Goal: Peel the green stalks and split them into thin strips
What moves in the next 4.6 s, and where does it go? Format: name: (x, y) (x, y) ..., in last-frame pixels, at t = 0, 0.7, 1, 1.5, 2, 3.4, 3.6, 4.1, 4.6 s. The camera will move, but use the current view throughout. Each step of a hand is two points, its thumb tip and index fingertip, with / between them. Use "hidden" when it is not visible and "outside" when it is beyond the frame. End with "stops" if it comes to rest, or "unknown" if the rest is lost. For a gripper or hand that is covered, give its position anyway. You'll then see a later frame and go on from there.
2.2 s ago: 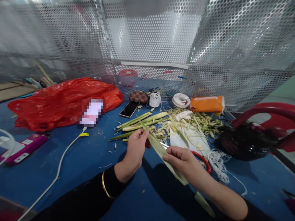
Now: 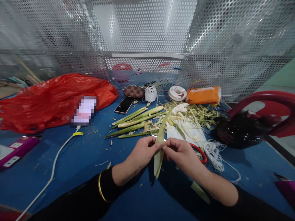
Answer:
left hand: (167, 143)/(163, 148) (170, 145)/(163, 150) (167, 141)/(163, 147) (166, 141)/(161, 145) (163, 138)/(160, 143) (164, 141)/(161, 148) (164, 142)/(161, 147) (160, 139)/(158, 145) (164, 144)/(162, 150)
right hand: (162, 146)/(165, 154) (163, 149)/(166, 155) (164, 146)/(167, 152) (161, 148)/(164, 154) (162, 151)/(164, 157) (164, 144)/(164, 151) (163, 145)/(162, 149) (163, 146)/(167, 152) (166, 139)/(169, 146)

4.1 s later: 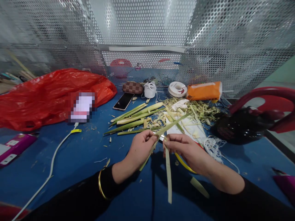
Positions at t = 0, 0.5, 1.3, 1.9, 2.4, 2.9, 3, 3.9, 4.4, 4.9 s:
long pale green stalk leaf: (158, 136) (162, 140) (159, 137) (145, 138) (143, 138) (144, 144) (145, 145) (151, 149) (158, 148) (161, 141)
pale green leaf strip: (168, 169) (166, 169) (163, 170) (175, 173) (185, 177) (197, 144) (190, 124) hidden hidden hidden
left hand: (160, 136)/(157, 141) (164, 140)/(162, 146) (159, 137)/(158, 142) (155, 132)/(152, 135) (151, 130)/(149, 134) (150, 129)/(148, 134) (153, 130)/(150, 135) (159, 135)/(153, 139) (160, 135)/(157, 140) (164, 140)/(161, 143)
right hand: (163, 143)/(166, 149) (166, 135)/(169, 143) (161, 145)/(168, 154) (164, 153)/(170, 165) (176, 171)/(185, 187) (190, 124)/(198, 135) (189, 113)/(197, 123) (155, 150)/(158, 151) (157, 145)/(160, 153) (161, 141)/(164, 146)

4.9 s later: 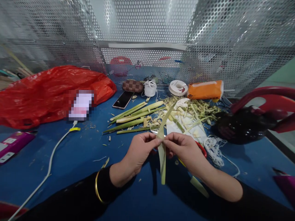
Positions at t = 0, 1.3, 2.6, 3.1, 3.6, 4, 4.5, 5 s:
left hand: (164, 140)/(161, 143) (165, 140)/(161, 145) (167, 140)/(163, 146) (166, 137)/(162, 143) (168, 136)/(164, 142) (161, 137)/(159, 143) (160, 135)/(158, 140) (160, 134)/(158, 140)
right hand: (161, 140)/(163, 145) (163, 144)/(164, 149) (163, 145)/(165, 150) (162, 141)/(163, 147) (163, 141)/(164, 144) (159, 148)/(162, 153) (161, 146)/(163, 147) (164, 143)/(165, 144)

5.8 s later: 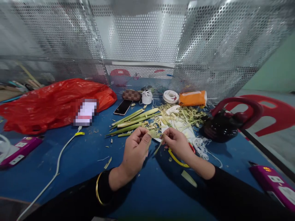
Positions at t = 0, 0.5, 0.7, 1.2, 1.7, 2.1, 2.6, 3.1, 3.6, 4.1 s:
long pale green stalk leaf: (152, 134) (136, 139) (125, 142) (132, 143) (160, 160) (168, 167) (159, 152) (164, 153) stops
thin green leaf sliver: (160, 145) (173, 132) (183, 123) (190, 126) hidden hidden hidden hidden hidden hidden
left hand: (152, 132)/(150, 138) (141, 125)/(139, 130) (130, 122)/(127, 127) (139, 131)/(137, 134) (167, 152)/(162, 157) (172, 170)/(167, 171) (165, 149)/(159, 153) (166, 149)/(162, 155) (166, 150)/(162, 155) (168, 150)/(165, 157)
right hand: (162, 137)/(163, 138) (177, 127)/(178, 129) (187, 124)/(186, 125) (195, 122)/(194, 121) (160, 148)/(159, 148) (173, 138)/(172, 142) (161, 152)/(163, 153) (163, 151)/(165, 157) (163, 153)/(165, 158) (164, 154)/(167, 159)

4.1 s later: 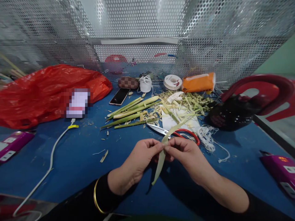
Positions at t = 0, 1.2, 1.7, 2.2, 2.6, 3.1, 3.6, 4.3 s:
long pale green stalk leaf: (164, 145) (164, 145) (166, 146) (161, 141) (161, 140) (161, 142) (157, 149) (112, 133)
thin pale green leaf strip: hidden hidden hidden hidden hidden (170, 147) (181, 127) (216, 108)
left hand: (168, 142)/(165, 150) (166, 139)/(166, 147) (167, 140)/(164, 148) (168, 142)/(163, 148) (167, 141)/(163, 146) (166, 140)/(164, 152) (160, 152)/(155, 162) (119, 119)/(118, 119)
right hand: (163, 147)/(167, 153) (163, 145)/(166, 152) (164, 147)/(168, 152) (167, 145)/(169, 151) (169, 143)/(171, 149) (176, 137)/(177, 141) (186, 127)/(186, 131) (205, 113)/(207, 117)

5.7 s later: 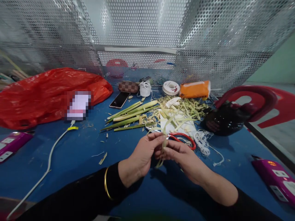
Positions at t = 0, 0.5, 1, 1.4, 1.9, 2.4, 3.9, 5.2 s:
long pale green stalk leaf: (164, 144) (164, 145) (163, 141) (157, 143) (152, 147) (133, 139) (143, 149) (140, 155)
pale green leaf strip: hidden hidden hidden hidden hidden hidden (167, 169) (149, 169)
left hand: (169, 136)/(166, 137) (168, 135)/(168, 135) (164, 131)/(164, 133) (153, 121)/(156, 122) (147, 118)/(150, 120) (133, 111)/(134, 111) (146, 122)/(148, 124) (142, 119)/(142, 123)
right hand: (163, 147)/(158, 150) (162, 148)/(157, 154) (162, 148)/(163, 158) (159, 156)/(162, 169) (154, 160)/(159, 172) (168, 162)/(169, 165) (148, 148)/(154, 156) (142, 155)/(138, 159)

